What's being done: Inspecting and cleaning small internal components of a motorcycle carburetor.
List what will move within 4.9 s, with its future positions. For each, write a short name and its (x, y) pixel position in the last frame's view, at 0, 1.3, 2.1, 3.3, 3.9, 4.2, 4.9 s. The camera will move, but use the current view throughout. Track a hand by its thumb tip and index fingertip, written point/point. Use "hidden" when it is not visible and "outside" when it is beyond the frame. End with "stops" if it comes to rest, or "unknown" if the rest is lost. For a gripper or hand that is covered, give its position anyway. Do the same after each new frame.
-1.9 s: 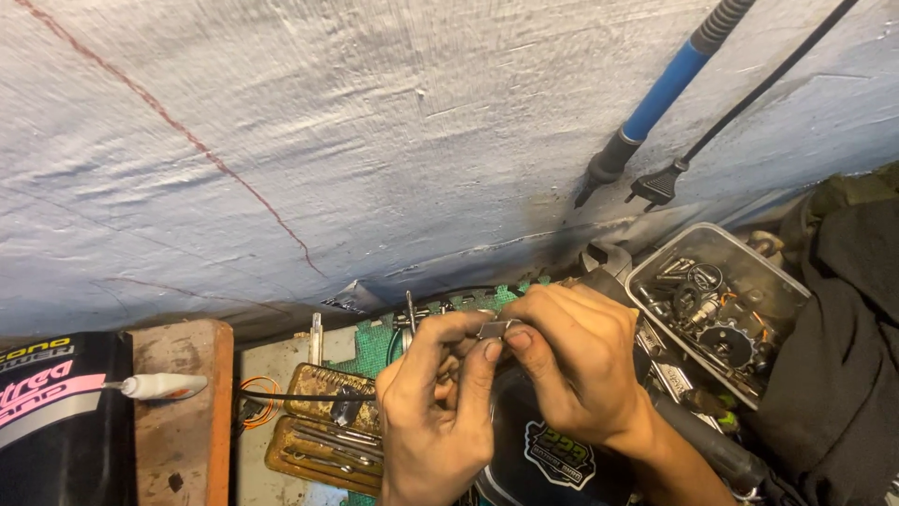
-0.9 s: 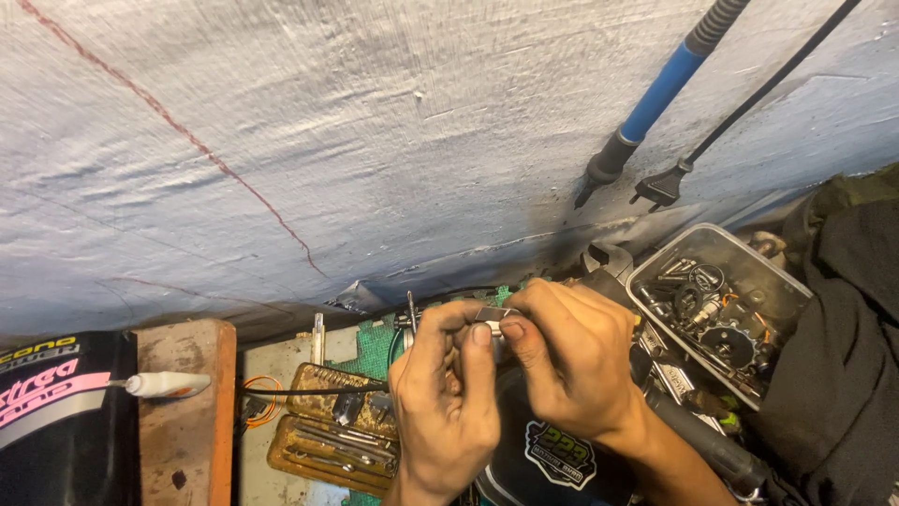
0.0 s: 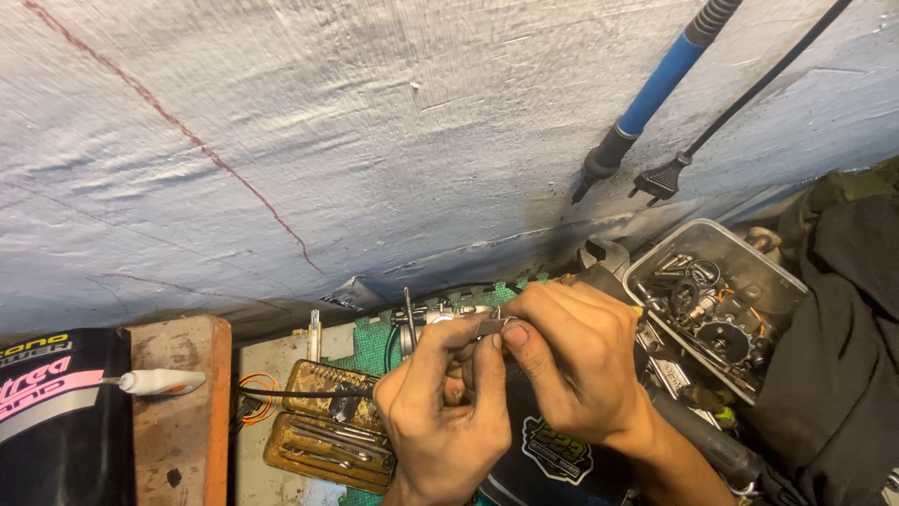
small folded piece of gray sandpaper: (492, 326) (497, 320) (548, 302) (482, 326) (481, 328) (485, 326) (489, 323)
left hand: (491, 335)/(482, 319) (489, 330)/(479, 304) (493, 325)/(489, 306) (472, 339)/(476, 328) (472, 332)/(477, 320) (481, 336)/(481, 329) (489, 337)/(485, 307)
right hand: (506, 325)/(516, 322) (515, 321)/(516, 325) (523, 318)/(515, 296) (498, 323)/(502, 310) stops

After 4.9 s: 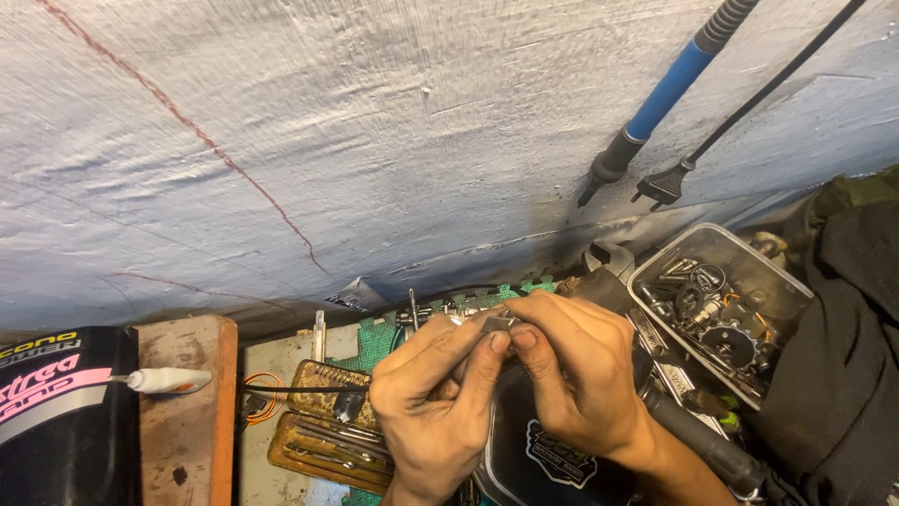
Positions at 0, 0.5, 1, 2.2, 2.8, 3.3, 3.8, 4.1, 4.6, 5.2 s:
small folded piece of gray sandpaper: (499, 325) (502, 324) (529, 307) (504, 329) (508, 334) (508, 325) (518, 317) (502, 336) (502, 330) (508, 335)
left hand: (499, 339)/(495, 308) (497, 337)/(493, 310) (488, 324)/(492, 296) (501, 339)/(503, 294) (507, 342)/(509, 306) (507, 337)/(509, 300) (483, 333)/(480, 325) (496, 343)/(495, 322) (497, 341)/(495, 311) (506, 345)/(502, 308)
right hand: (511, 326)/(513, 307) (515, 327)/(512, 311) (545, 309)/(527, 301) (519, 330)/(521, 310) (518, 334)/(521, 323) (521, 326)/(518, 315) (533, 318)/(523, 308) (518, 334)/(517, 320) (519, 325)/(516, 317) (519, 332)/(518, 325)

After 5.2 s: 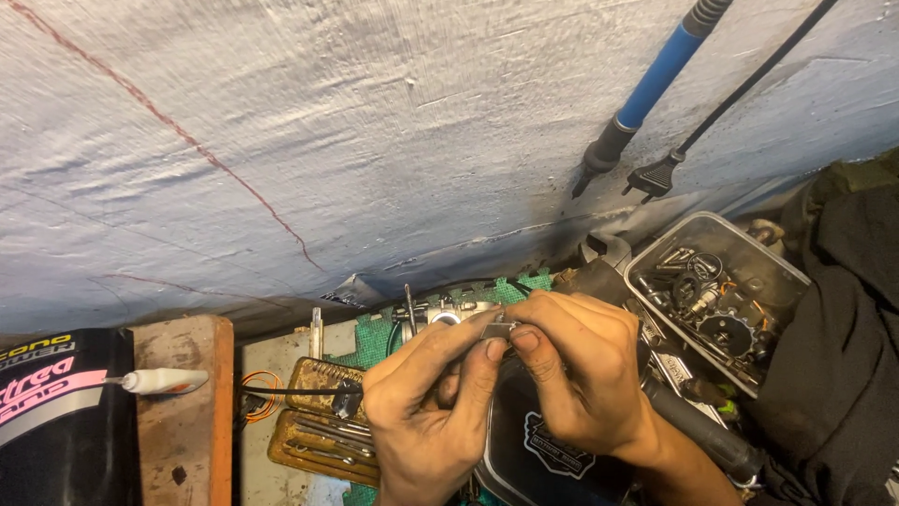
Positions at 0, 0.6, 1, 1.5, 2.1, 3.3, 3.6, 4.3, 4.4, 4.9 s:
small folded piece of gray sandpaper: (499, 330) (506, 329) (498, 320) (493, 324) (490, 327) (494, 319) (496, 320) (529, 306) (499, 328) (497, 323)
left hand: (497, 340)/(492, 303) (498, 337)/(492, 310) (487, 333)/(493, 291) (490, 338)/(476, 307) (484, 338)/(491, 315) (491, 335)/(480, 299) (492, 332)/(482, 295) (469, 321)/(469, 293) (477, 322)/(472, 293) (483, 336)/(487, 306)
right hand: (510, 327)/(509, 320) (516, 323)/(517, 320) (512, 316)/(513, 308) (508, 319)/(510, 317) (507, 322)/(505, 318) (508, 321)/(509, 313) (509, 321)/(510, 313) (542, 303)/(529, 301) (516, 324)/(510, 317) (514, 318)/(511, 310)

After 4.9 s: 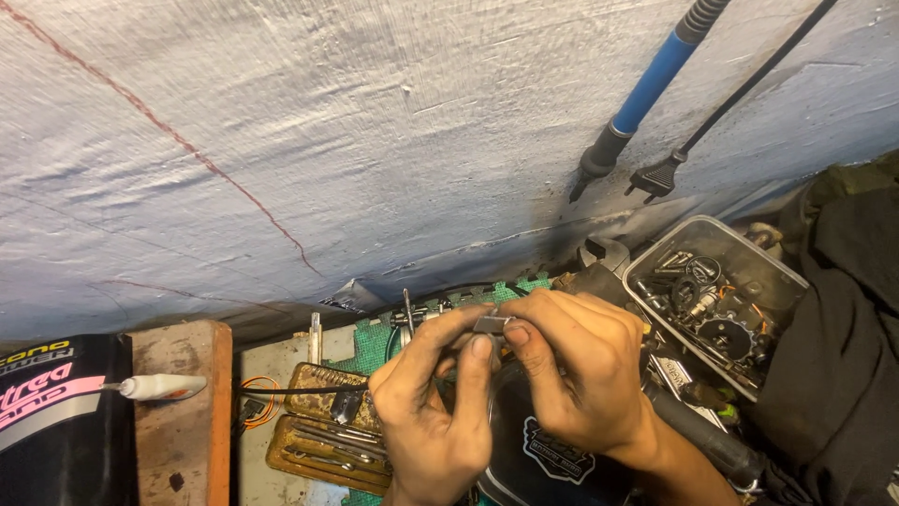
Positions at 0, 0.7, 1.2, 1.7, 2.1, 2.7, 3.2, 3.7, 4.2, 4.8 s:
small folded piece of gray sandpaper: (493, 325) (490, 326) (494, 324) (514, 310) (494, 327) (495, 328) (531, 306) (475, 266) (478, 301) (475, 283)
thin metal carburetor needle: hidden hidden hidden (455, 319) (472, 332) (469, 336) hidden hidden hidden hidden
left hand: (479, 338)/(482, 307) (482, 336)/(476, 306) (488, 338)/(476, 304) (480, 331)/(463, 299) (484, 341)/(481, 310) (492, 343)/(481, 308) (494, 339)/(483, 323) (466, 290)/(465, 280) (474, 296)/(476, 286) (478, 293)/(475, 285)
right hand: (510, 319)/(508, 312) (503, 326)/(504, 318) (508, 322)/(505, 314) (528, 310)/(520, 305) (507, 323)/(511, 318) (507, 328)/(508, 320) (547, 306)/(534, 299) (491, 267)/(481, 274) (497, 295)/(502, 302) (493, 277)/(491, 278)

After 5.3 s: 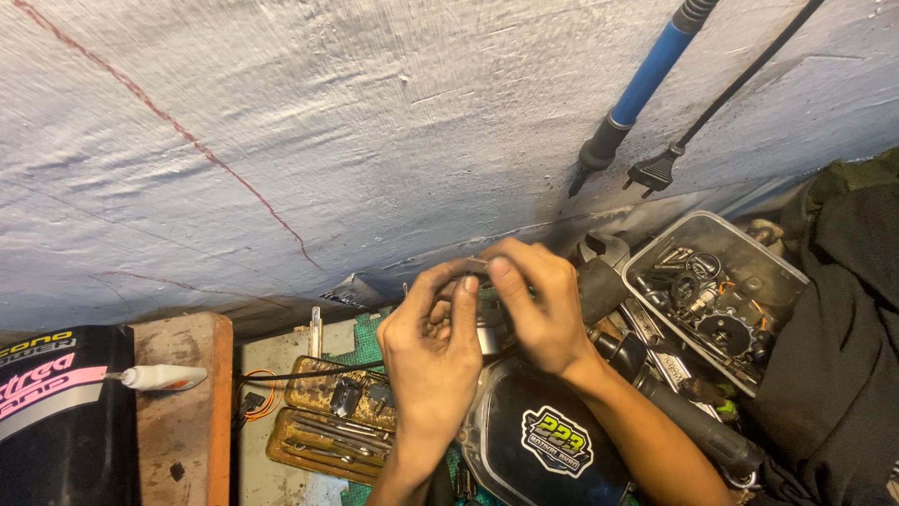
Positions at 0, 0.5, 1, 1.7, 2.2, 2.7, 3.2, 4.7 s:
small folded piece of gray sandpaper: (476, 267) (474, 274) (474, 279) (479, 277) (499, 258) (483, 284) (484, 286) (492, 277)
left hand: (471, 281)/(465, 266) (477, 287)/(470, 261) (478, 290)/(472, 277) (481, 288)/(475, 268) (468, 283)/(472, 262) (482, 296)/(478, 279) (484, 301)/(480, 272) (492, 292)/(483, 265)
right hand: (495, 263)/(485, 264) (489, 266)/(487, 265) (487, 272)/(485, 270) (491, 273)/(487, 274) (519, 252)/(507, 258) (499, 274)/(500, 277) (496, 274)/(489, 278) (507, 267)/(504, 275)

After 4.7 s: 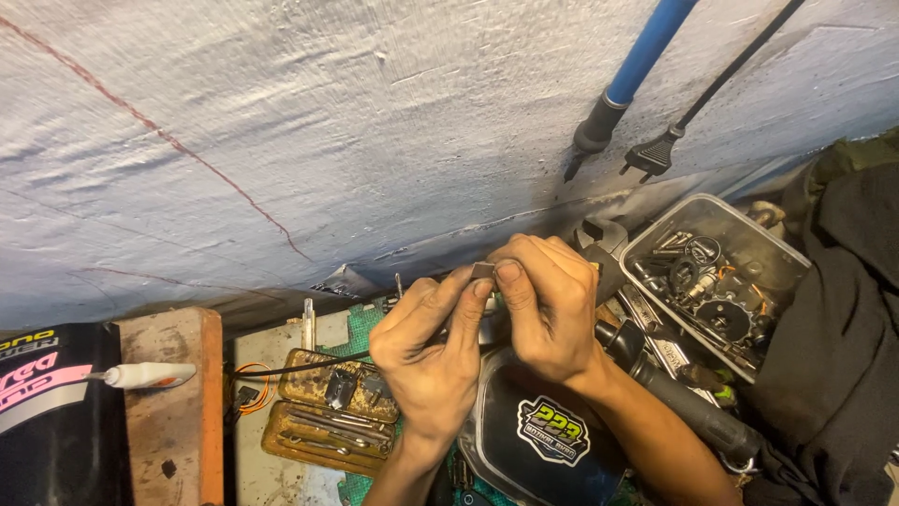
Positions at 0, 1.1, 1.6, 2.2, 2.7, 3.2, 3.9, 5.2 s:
small folded piece of gray sandpaper: (483, 270) (476, 278) (488, 260) (471, 238) (463, 267) (463, 264) (465, 262) (469, 272)
left hand: (484, 285)/(474, 258) (478, 290)/(471, 263) (480, 286)/(474, 269) (462, 265)/(459, 266) (456, 279)/(455, 254) (461, 277)/(459, 251) (460, 275)/(455, 247) (462, 285)/(460, 266)
right hand: (498, 260)/(496, 267) (491, 265)/(494, 275) (508, 251)/(499, 257) (490, 231)/(483, 234) (478, 256)/(480, 259) (477, 256)/(479, 264) (481, 254)/(481, 261) (485, 259)/(487, 267)

